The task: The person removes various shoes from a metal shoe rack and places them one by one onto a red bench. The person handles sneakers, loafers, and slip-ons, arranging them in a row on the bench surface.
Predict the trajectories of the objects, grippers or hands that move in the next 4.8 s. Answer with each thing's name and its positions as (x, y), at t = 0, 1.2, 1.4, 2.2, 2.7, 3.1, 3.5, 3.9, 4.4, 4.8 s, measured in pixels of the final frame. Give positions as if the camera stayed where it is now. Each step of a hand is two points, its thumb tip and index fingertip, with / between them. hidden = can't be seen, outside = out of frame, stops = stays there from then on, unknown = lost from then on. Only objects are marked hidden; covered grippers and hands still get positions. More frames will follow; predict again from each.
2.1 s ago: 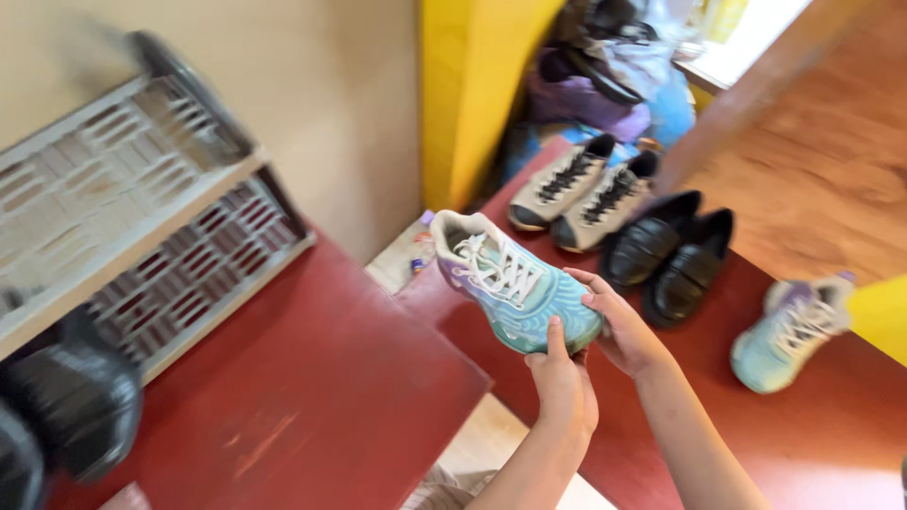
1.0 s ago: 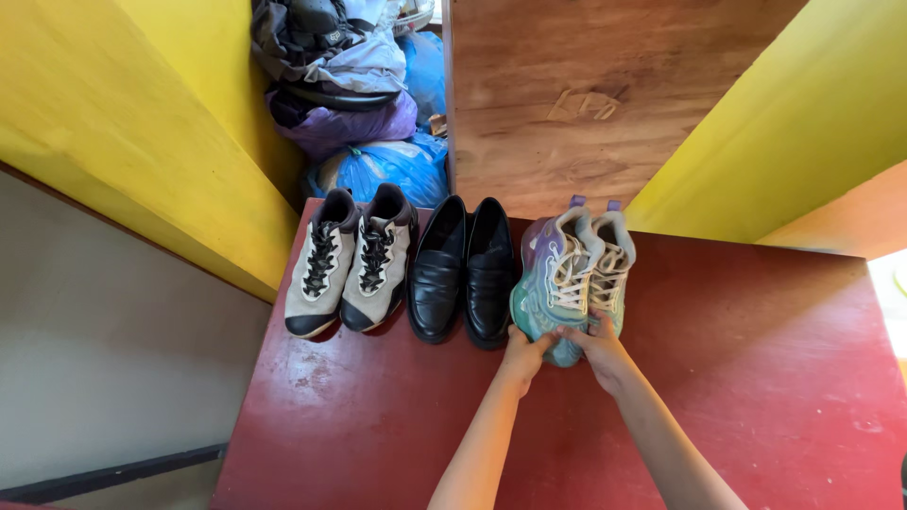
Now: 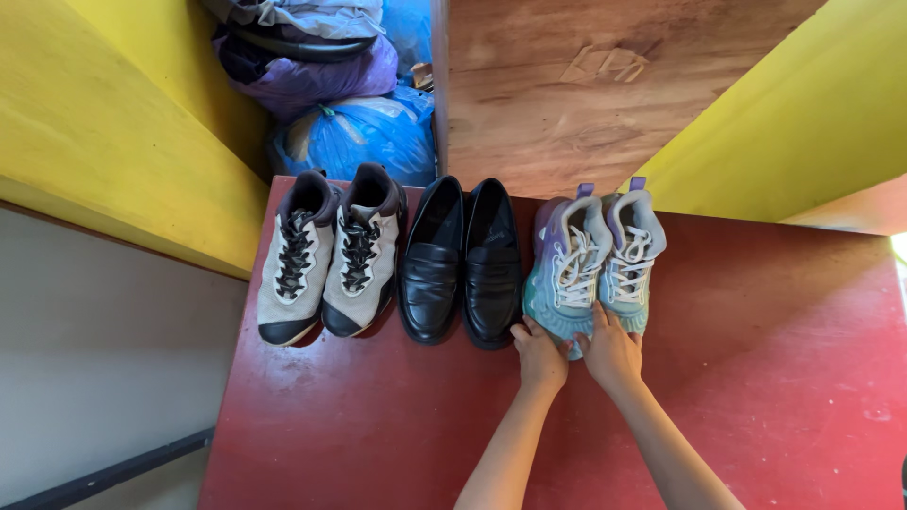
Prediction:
left hand: (569, 345)/(520, 317) (559, 328)/(507, 293) (523, 322)/(455, 294) outside outside outside outside outside outside outside
right hand: (576, 334)/(599, 300) (595, 329)/(622, 266) (575, 316)/(626, 251) outside/(312, 432) outside outside outside outside outside outside

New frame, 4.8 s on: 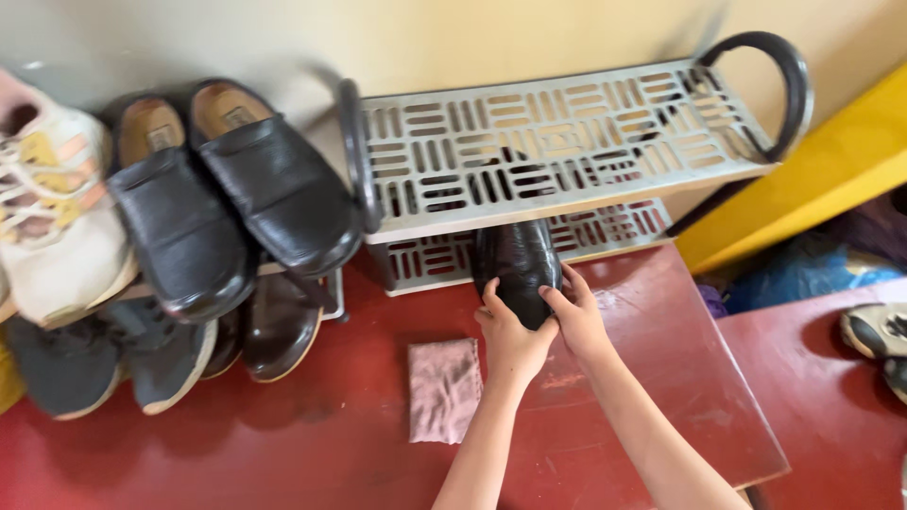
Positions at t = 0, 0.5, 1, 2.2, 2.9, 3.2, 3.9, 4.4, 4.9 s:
black square-toe dress shoe: (522, 266) (652, 295) (831, 413) outside outside outside outside stops
left hand: (558, 317)/(490, 280) (651, 331)/(623, 319) (861, 454)/(798, 445) outside outside outside outside outside (764, 355)/(704, 318)
right hand: (544, 289)/(555, 263) (686, 335)/(680, 314) (906, 467)/(885, 427) outside outside outside outside outside (778, 400)/(790, 356)

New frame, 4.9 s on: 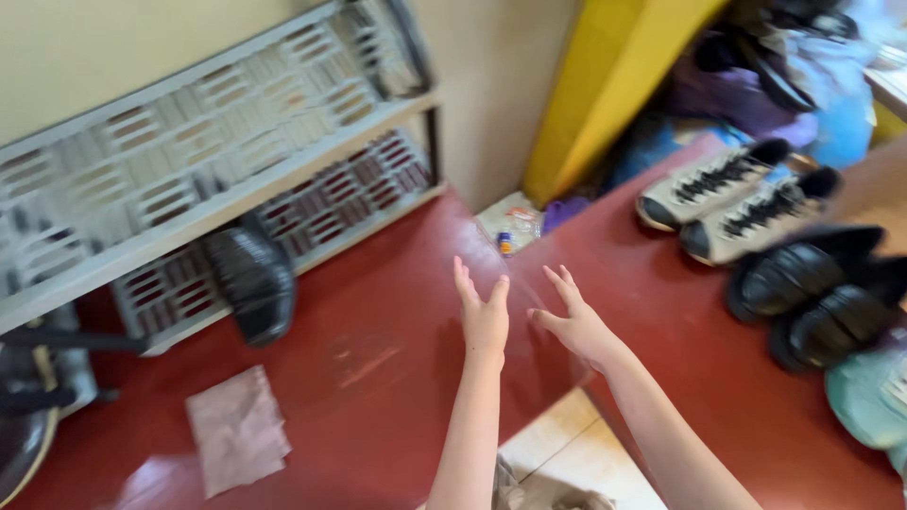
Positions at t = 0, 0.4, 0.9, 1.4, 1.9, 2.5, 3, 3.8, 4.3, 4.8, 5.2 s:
black square-toe dress shoe: (251, 276) (251, 276) (260, 283) (297, 273) (386, 255) (603, 287) outside outside outside outside outside
left hand: (503, 278)/(456, 257) (286, 300)/(252, 282) (247, 319)/(228, 325) (317, 309)/(297, 298) (418, 308)/(400, 289) (645, 355)/(624, 323) outside/(897, 443) outside/(889, 497) outside outside/(857, 509) outside/(866, 506)
right hand: (530, 316)/(546, 267) (365, 312)/(378, 258) (288, 311)/(305, 270) (314, 298)/(333, 259) (415, 297)/(430, 257) (645, 341)/(655, 299) outside outside outside outside outside

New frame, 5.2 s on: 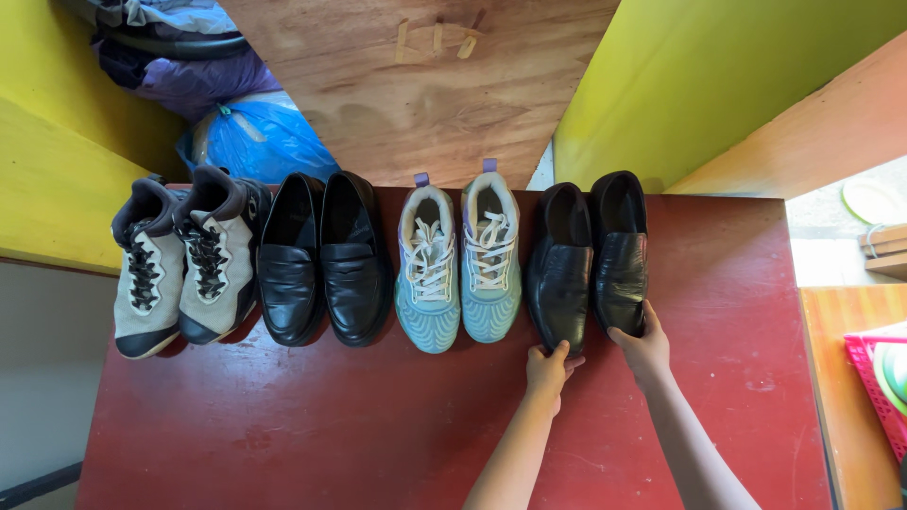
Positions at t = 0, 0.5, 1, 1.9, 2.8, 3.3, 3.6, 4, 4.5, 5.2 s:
black square-toe dress shoe: (561, 269) (554, 269) (577, 293) stops
black square-toe dress shoe: (621, 255) (616, 259) (639, 276) stops
left hand: (563, 342)/(557, 344) (567, 337)/(507, 310) (453, 454)/(335, 452) outside outside outside outside outside outside outside
right hand: (612, 331)/(647, 302) (598, 328)/(648, 294) (514, 361)/(532, 312) outside outside outside outside outside outside outside

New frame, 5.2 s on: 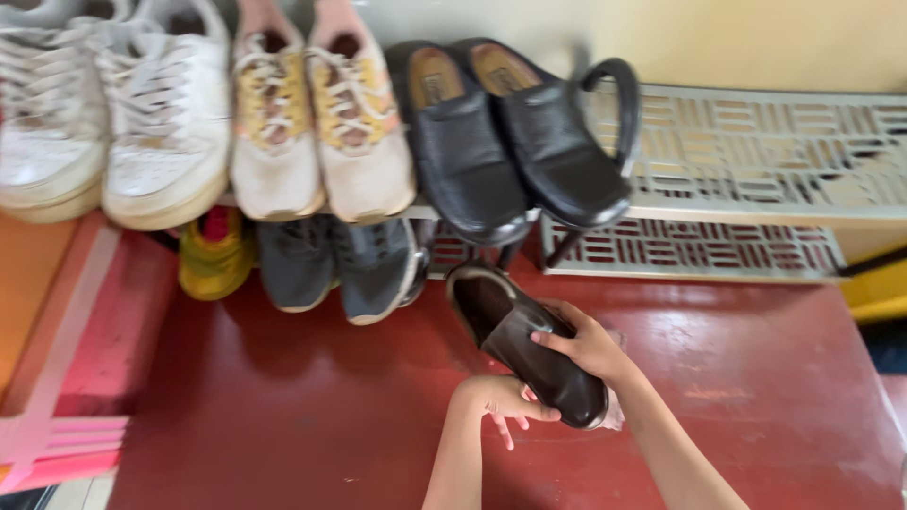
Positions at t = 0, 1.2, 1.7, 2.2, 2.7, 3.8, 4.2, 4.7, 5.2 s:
dark brown slip-on shoe: (527, 344) outside outside outside outside outside outside outside hidden
left hand: (557, 420)/(546, 396) outside outside outside outside outside outside outside outside
right hand: (535, 337)/(538, 304) outside outside outside outside outside outside outside outside

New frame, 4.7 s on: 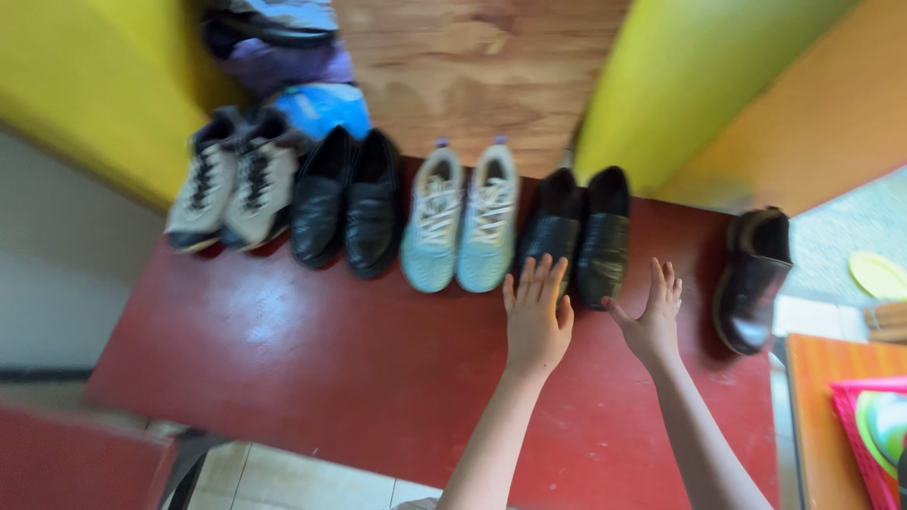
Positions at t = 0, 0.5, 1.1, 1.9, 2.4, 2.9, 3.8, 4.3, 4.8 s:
left hand: (565, 297)/(561, 260) (204, 503)/(144, 489) outside outside outside outside outside outside outside
right hand: (604, 304)/(658, 260) (338, 414)/(348, 347) outside outside outside outside outside outside outside

